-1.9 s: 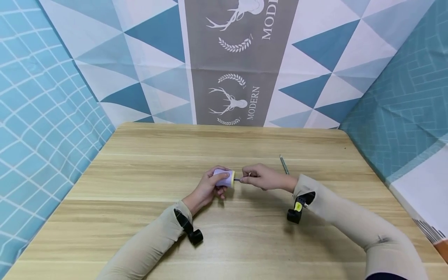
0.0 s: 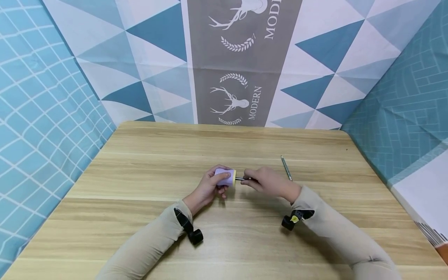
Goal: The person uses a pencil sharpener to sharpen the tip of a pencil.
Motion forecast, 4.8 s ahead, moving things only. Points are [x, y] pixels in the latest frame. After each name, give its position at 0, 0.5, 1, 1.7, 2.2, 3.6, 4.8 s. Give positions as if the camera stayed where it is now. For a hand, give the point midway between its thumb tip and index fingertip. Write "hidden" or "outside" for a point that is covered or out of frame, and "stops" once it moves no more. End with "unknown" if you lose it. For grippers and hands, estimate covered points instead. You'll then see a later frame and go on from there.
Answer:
dark striped pencil: [251, 180] [252, 180] [252, 178] [253, 179] [259, 178] [289, 149] [298, 164]
right hand: [241, 185] [240, 182] [242, 180] [249, 182] [256, 181] [285, 148] [294, 162]

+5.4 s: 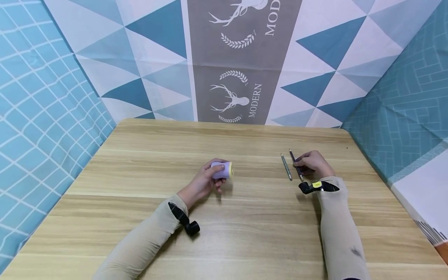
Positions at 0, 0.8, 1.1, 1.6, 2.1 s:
purple and yellow pencil sharpener: [221, 170] [206, 149] [197, 141] [185, 143] [181, 151]
left hand: [221, 166] [198, 141] [192, 140] [181, 142] [177, 151]
right hand: [292, 164] [291, 165] [291, 164] [296, 156] [292, 151]

